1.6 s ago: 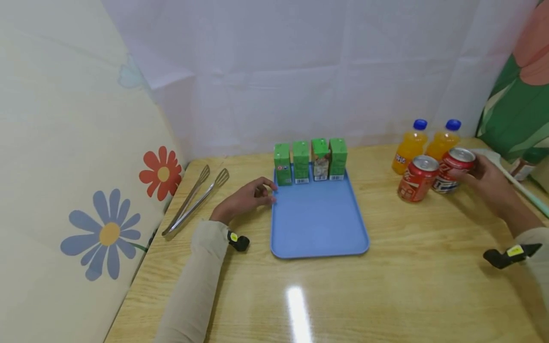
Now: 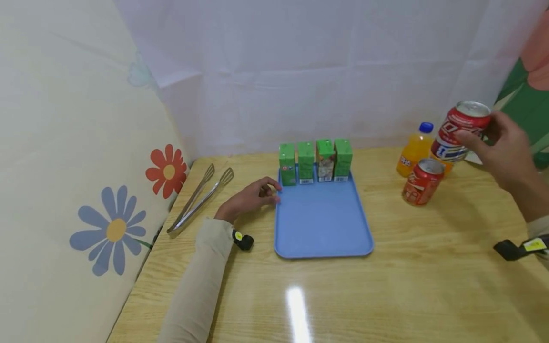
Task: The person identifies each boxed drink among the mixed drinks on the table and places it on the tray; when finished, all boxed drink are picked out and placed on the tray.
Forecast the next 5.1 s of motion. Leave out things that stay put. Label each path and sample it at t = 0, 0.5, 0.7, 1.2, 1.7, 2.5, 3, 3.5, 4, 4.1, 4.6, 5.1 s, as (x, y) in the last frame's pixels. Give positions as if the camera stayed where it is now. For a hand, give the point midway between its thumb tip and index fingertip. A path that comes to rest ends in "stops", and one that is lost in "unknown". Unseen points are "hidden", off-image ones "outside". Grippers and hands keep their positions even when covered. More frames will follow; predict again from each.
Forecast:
red and blue soda can: (460, 132) (400, 138) (373, 148) (329, 167) (305, 181) (294, 185) stops
right hand: (441, 124) (383, 130) (356, 139) (311, 159) (289, 173) (277, 178) (292, 164) (339, 144) (377, 139) (384, 140) (409, 155) (408, 168)

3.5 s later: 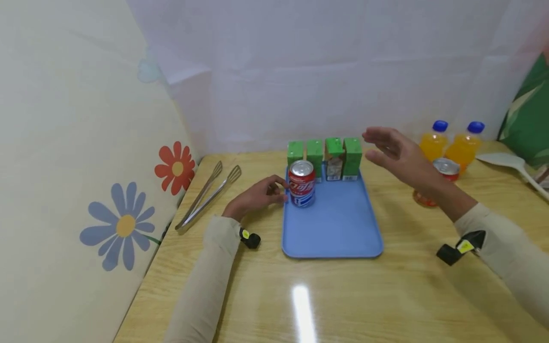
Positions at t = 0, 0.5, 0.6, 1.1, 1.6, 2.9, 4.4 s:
red soda can: (436, 183) (436, 183) (436, 183) (436, 183) (439, 182) (429, 176) (350, 177)
right hand: (349, 143) (388, 138) (395, 139) (422, 155) (420, 168) (409, 169) (331, 171)

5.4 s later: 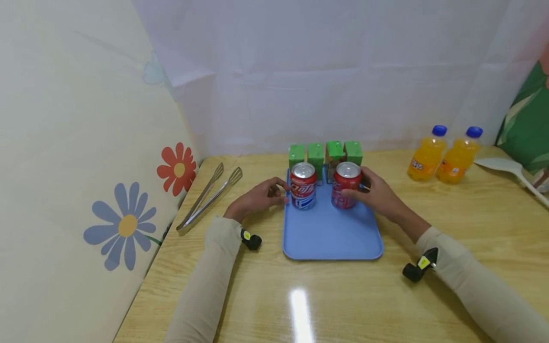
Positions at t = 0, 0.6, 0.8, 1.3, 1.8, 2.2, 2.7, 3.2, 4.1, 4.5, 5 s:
orange soda bottle with blue cap: (459, 157) (459, 157) (459, 157) (459, 157) (459, 157) (459, 157) (459, 158) (460, 161) (436, 166) (396, 178) (343, 194)
right hand: (326, 178) (332, 174) (345, 166) (398, 135) (450, 114) (449, 123) (446, 131) (448, 132) (421, 137) (381, 147) (324, 168)

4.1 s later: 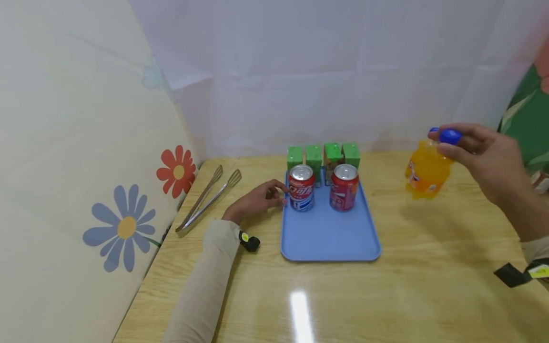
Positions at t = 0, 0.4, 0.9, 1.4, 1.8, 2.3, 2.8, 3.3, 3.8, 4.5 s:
orange soda bottle with blue cap: (431, 168) (392, 180) (340, 196) (313, 209) (310, 213) stops
right hand: (417, 140) (377, 149) (321, 171) (290, 187) (287, 191) (287, 191) (307, 176) (343, 153) (388, 132) (422, 126)

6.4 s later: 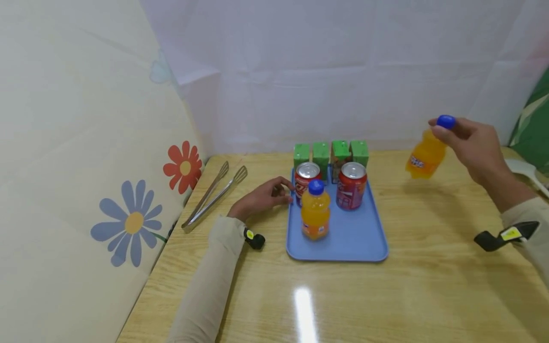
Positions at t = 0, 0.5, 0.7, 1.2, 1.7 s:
orange soda bottle with blue cap: (428, 152) (400, 166) (390, 180) (364, 206) (359, 211)
right hand: (412, 128) (384, 142) (371, 155) (345, 182) (339, 190)

